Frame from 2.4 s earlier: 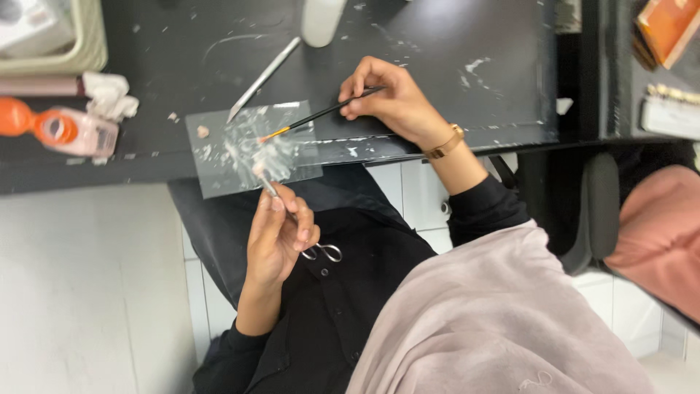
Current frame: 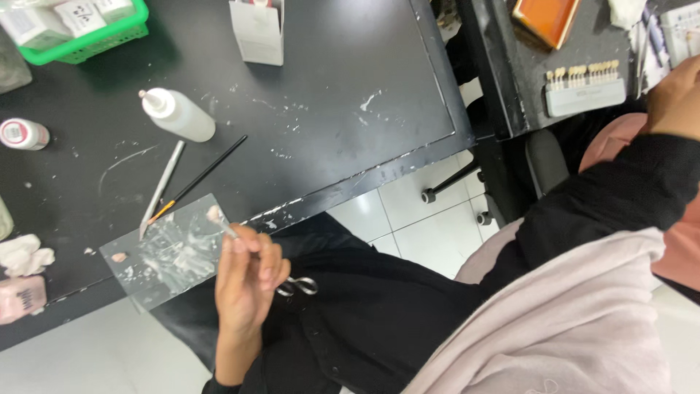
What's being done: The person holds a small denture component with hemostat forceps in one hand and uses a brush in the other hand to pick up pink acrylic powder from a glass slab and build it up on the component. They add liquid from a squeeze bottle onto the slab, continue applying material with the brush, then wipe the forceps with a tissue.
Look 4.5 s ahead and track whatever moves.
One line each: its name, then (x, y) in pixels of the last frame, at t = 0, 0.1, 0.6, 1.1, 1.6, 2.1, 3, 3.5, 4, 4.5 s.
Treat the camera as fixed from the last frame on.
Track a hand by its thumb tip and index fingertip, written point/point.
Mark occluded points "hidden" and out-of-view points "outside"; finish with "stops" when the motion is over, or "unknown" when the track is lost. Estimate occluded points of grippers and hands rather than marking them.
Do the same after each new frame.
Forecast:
steel hemostat forceps with clamped denture piece: (260, 257) (268, 254) (311, 209) (377, 149) (397, 136) (369, 155) (414, 66) stops
clear plastic cup of cloudy liquid: hidden hidden (430, 55) (404, 65) (406, 61) (400, 64) stops
left hand: (233, 241)/(252, 248) (246, 236)/(263, 242) (298, 196)/(320, 200) (346, 126)/(370, 109) (351, 142)/(366, 118) (329, 173)/(339, 152) (405, 132)/(379, 93) stops

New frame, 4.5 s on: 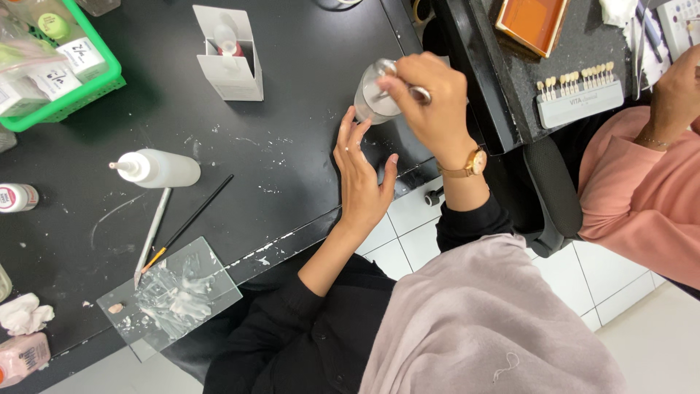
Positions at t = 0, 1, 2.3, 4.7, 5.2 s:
steel hemostat forceps with clamped denture piece: (396, 90) (409, 92) (469, 101) hidden hidden
left hand: (393, 156)/(364, 120) (394, 155)/(365, 119) (393, 154)/(367, 118) (372, 147)/(349, 122) (371, 147)/(351, 123)
right hand: (383, 74)/(394, 82) (416, 65)/(409, 76) (523, 86)/(499, 92) unknown

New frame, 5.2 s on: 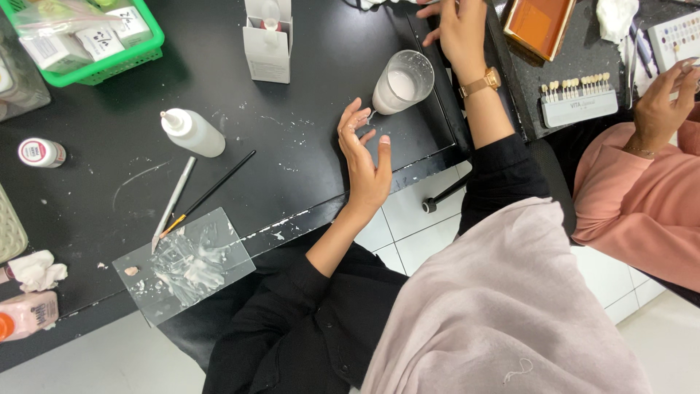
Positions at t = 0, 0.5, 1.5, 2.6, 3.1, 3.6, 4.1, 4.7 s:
steel hemostat forceps with clamped denture piece: hidden outside (409, 7) (452, 31) (488, 85) (370, 139) (402, 162) (405, 159)
crumpled white tissue: (380, 3) (380, 3) (380, 3) (380, 3) outside (339, 132) (355, 180) (330, 192)
left hand: (384, 138)/(367, 114) (383, 136)/(365, 111) (382, 136)/(364, 110) (367, 37)/(377, 10) outside (306, 114)/(312, 104) (350, 157)/(353, 152) (347, 155)/(351, 142)

